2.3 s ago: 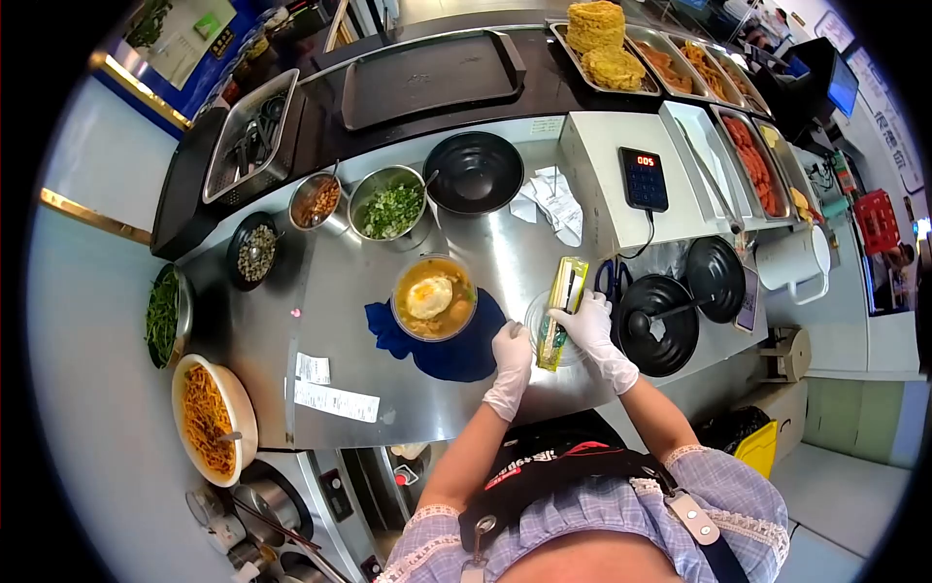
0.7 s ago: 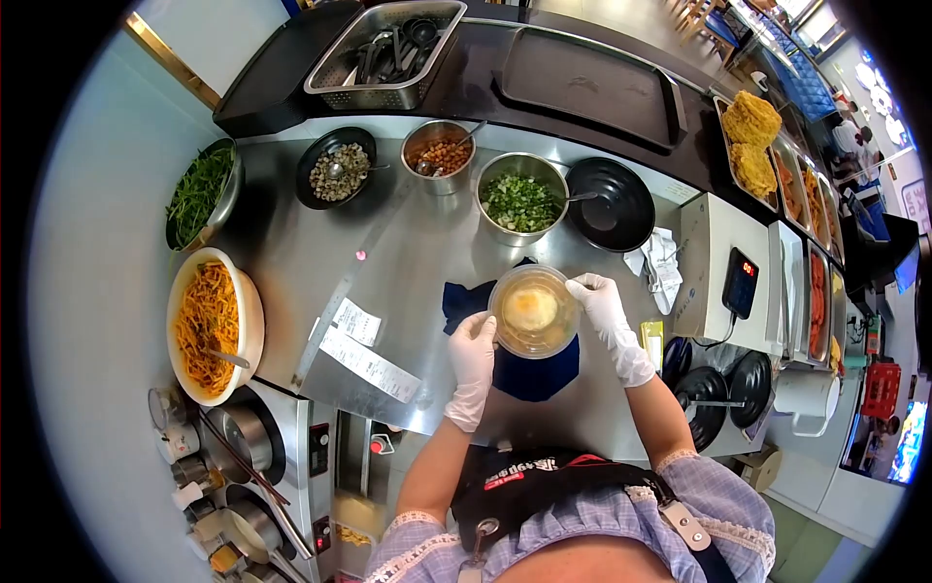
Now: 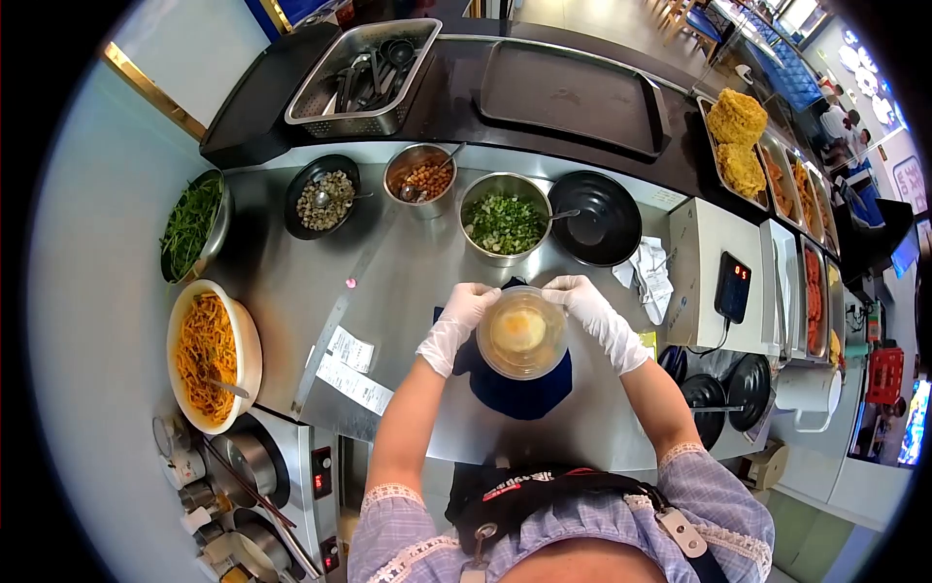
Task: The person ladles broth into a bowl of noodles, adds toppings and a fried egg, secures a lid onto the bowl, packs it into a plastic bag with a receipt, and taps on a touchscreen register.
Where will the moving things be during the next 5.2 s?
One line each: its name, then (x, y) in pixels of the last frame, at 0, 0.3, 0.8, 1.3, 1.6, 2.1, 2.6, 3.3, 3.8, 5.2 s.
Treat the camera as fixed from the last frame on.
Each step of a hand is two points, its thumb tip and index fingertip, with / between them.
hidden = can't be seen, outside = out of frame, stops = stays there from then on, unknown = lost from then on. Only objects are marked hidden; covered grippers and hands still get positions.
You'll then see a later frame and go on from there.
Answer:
left hand: (501, 289)/(501, 295) (523, 282)/(517, 287) (480, 330)/(481, 334) (492, 361)/(497, 362) (506, 370)/(513, 369) (522, 372)/(524, 373) (450, 482)/(449, 480) (328, 547)/(331, 548) outside (550, 434)/(547, 423)
right hand: (545, 292)/(542, 296) (542, 294)/(539, 296) (563, 327)/(561, 328) (560, 348)/(562, 349) (559, 353)/(557, 357) (555, 357)/(552, 363) (587, 365)/(579, 370) (458, 522)/(455, 526) (437, 537)/(439, 540) (678, 460)/(677, 457)

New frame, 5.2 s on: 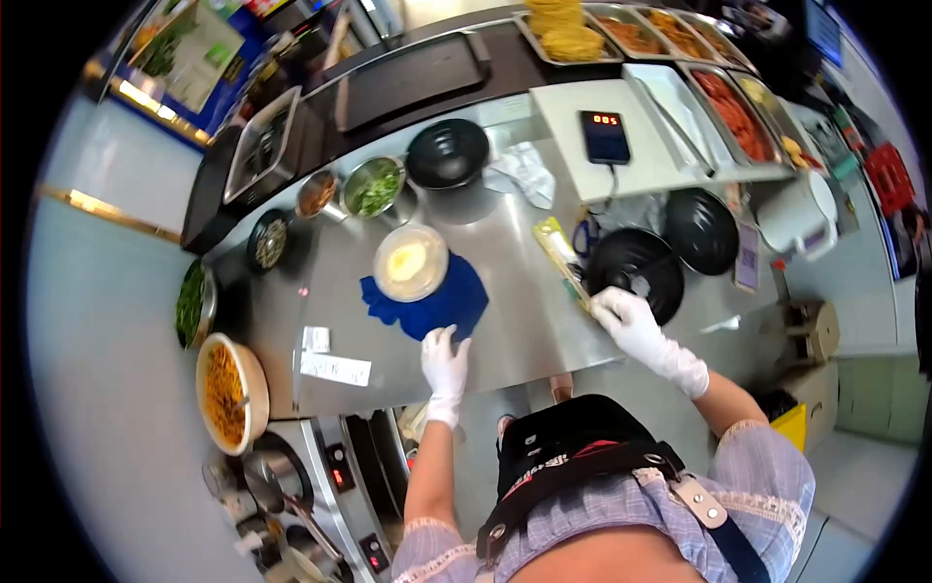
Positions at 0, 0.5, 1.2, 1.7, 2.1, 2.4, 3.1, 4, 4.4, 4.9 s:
white printed plastic bag: hidden hidden (620, 350) (631, 399) (751, 446) (743, 434) (552, 399) (433, 360) (447, 332) (496, 301)
left hand: (464, 339)/(454, 328) (410, 354)/(414, 352) (620, 362)/(611, 353) (622, 431)/(615, 426) (716, 393)/(714, 409) (718, 417)/(719, 419) (552, 426)/(543, 414) (389, 333)/(392, 342) (377, 310)/(363, 306) (481, 328)/(469, 314)
right hand: (595, 313)/(595, 311) (546, 333)/(548, 330) (654, 370)/(640, 376) (657, 428)/(652, 428) (771, 459)/(771, 456) (784, 443)/(788, 440) (582, 416)/(584, 419) (483, 375)/(482, 354) (489, 317)/(482, 309) (506, 282)/(491, 282)

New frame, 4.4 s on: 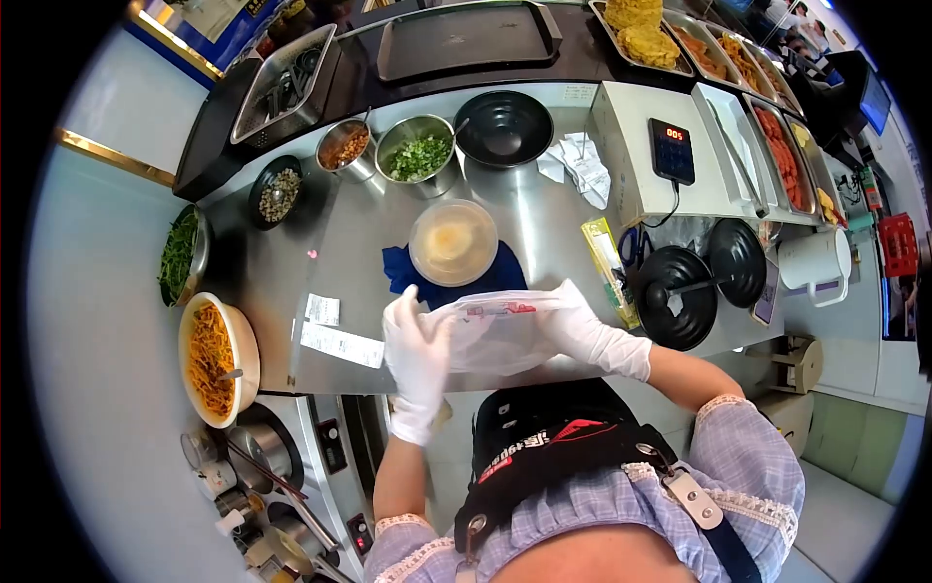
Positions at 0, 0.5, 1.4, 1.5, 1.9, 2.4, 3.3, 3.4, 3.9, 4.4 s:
clear round plastic lid: (453, 242) (453, 242) (453, 242) (453, 242) (453, 240) (531, 275) (555, 285) stops
takeaway bowl of noodles with fried egg: (453, 245) (453, 245) (453, 245) (453, 245) (455, 245) (531, 280) (554, 290) stops
yellow-green utensil packet: (610, 271) (610, 271) (610, 271) (610, 271) (610, 271) (610, 271) (610, 271) (610, 271) (609, 256) (616, 223)
white printed plastic bag: (495, 329) (540, 297) (540, 285) (529, 283) (529, 287) (529, 287) (552, 284) (564, 278) (560, 276) (542, 295)
left hand: (435, 304)/(419, 297) (523, 325)/(511, 308) (527, 309)/(512, 281) (461, 284)/(454, 278) (413, 255)/(415, 253) (486, 295)/(485, 289) (509, 309)/(518, 317) (512, 304)/(527, 311) (513, 297)/(521, 285) (491, 310)/(500, 289)
right hand: (539, 317)/(532, 307) (567, 286)/(547, 281) (563, 274)/(553, 266) (532, 241)/(529, 231) (490, 219)/(489, 223) (575, 258)/(573, 261) (612, 269)/(605, 280) (629, 263)/(623, 279) (602, 236)/(606, 236) (618, 229)/(604, 211)

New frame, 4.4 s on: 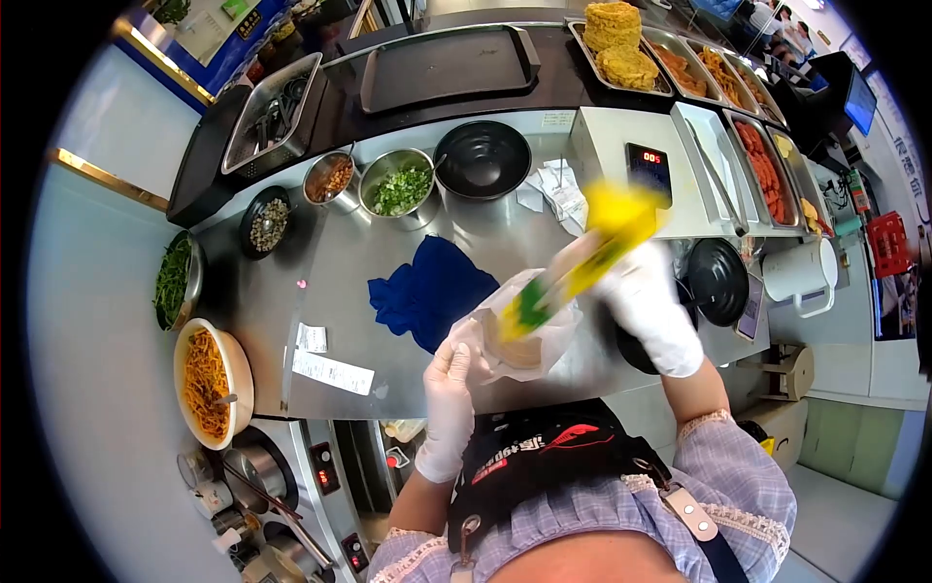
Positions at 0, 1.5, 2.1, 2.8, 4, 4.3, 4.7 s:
white printed plastic bag: (514, 329) (541, 331) (535, 323) (539, 293) (540, 296) (536, 302) (525, 309)
left hand: (465, 346)/(474, 325) (530, 316)/(537, 313) (545, 319)/(534, 326) (507, 292)/(508, 289) (497, 273)/(505, 271) (476, 292)/(486, 288) (465, 313)/(471, 306)
right hand: (579, 271)/(565, 254) (535, 306)/(520, 275) (555, 300)/(553, 276) (584, 294)/(595, 298) (580, 300)/(582, 306) (587, 311)/(589, 320) (582, 307)/(585, 319)

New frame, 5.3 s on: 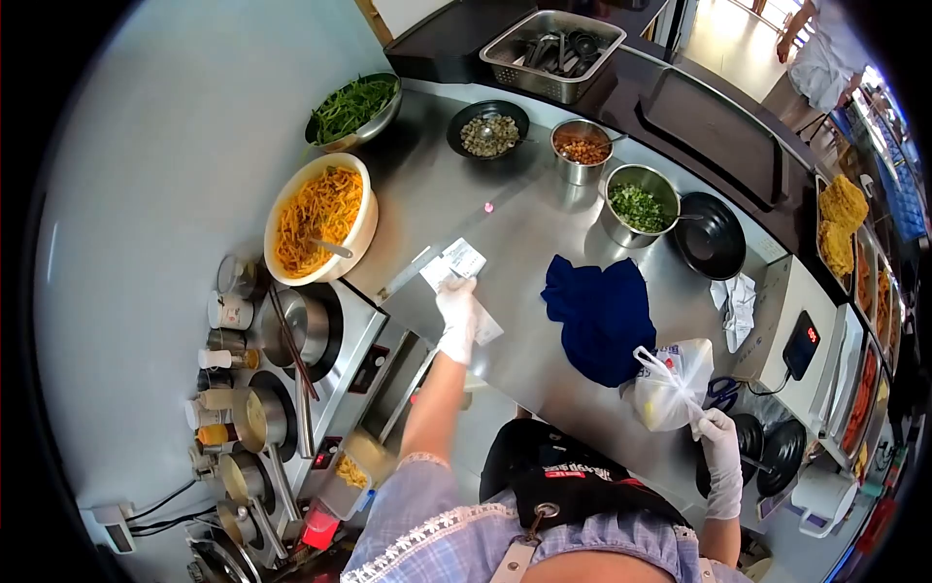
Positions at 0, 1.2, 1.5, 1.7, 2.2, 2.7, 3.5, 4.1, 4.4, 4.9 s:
white printed plastic bag: (671, 385) (684, 387) (690, 406) (701, 393) (687, 389) (699, 385) stops
white paper receipt: (463, 259) (709, 370) (694, 387) (691, 387) (683, 386) (684, 387) (690, 383) (682, 387) (683, 387) (674, 377)
left hand: (471, 278)/(459, 270) (737, 358)/(749, 341) (704, 383)/(721, 357) (685, 392)/(702, 359) (657, 346)/(654, 356) (682, 388)/(683, 383) (696, 396)/(697, 381) (684, 394)/(684, 373) (686, 400)/(688, 376) (673, 373)/(674, 358)
right hand: (699, 421)/(698, 425) (723, 406)/(711, 392) (721, 412)/(710, 399) (712, 404)/(697, 397) (679, 412)/(687, 407) (688, 402)/(697, 391) (687, 394)/(696, 388) (689, 398)/(694, 397) (694, 395)/(695, 390) (701, 399)/(698, 398)

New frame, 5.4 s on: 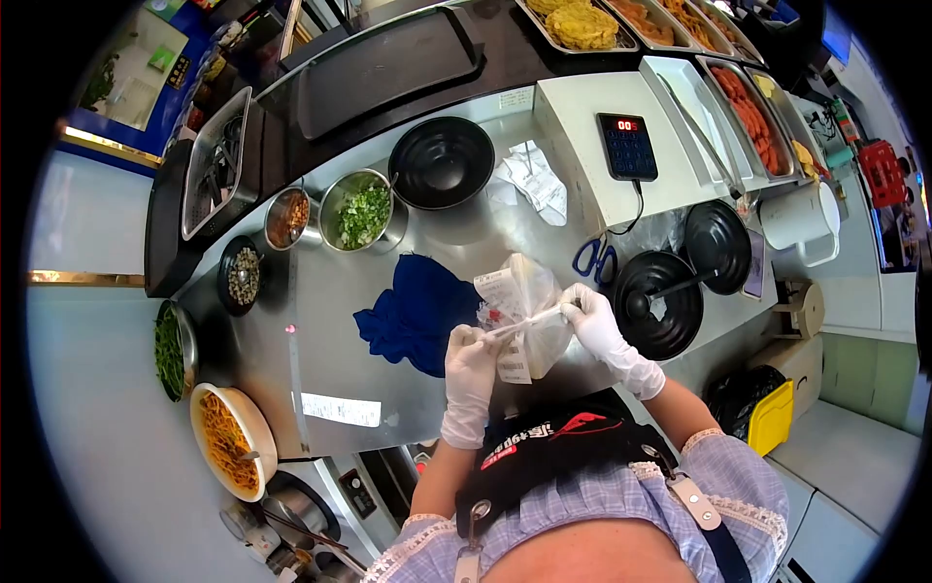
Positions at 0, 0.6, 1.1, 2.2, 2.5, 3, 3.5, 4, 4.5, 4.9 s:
white printed plastic bag: (527, 316) (533, 316) (540, 316) (528, 332) (542, 339) (685, 347) (878, 331) (909, 214) (842, 100) (800, 58)
white paper receipt: (505, 324) (514, 311) (520, 306) (515, 305) (518, 326) (667, 328) (878, 335) (909, 211) (840, 88) (797, 47)
left hand: (481, 345)/(469, 331) (525, 334)/(516, 318) (533, 325)/(512, 311) (527, 354)/(539, 344) (539, 323)/(541, 309) (673, 356)/(685, 348) (895, 302)/(894, 290) unknown
right hand: (561, 306)/(560, 307) (539, 324)/(534, 331) (551, 340)/(533, 317) (532, 287)/(530, 290) (586, 292)/(572, 300) (750, 373)/(738, 373) (829, 396)/(823, 396) (871, 325)/(866, 326) (877, 239)/(873, 241) (872, 183)/(870, 185)

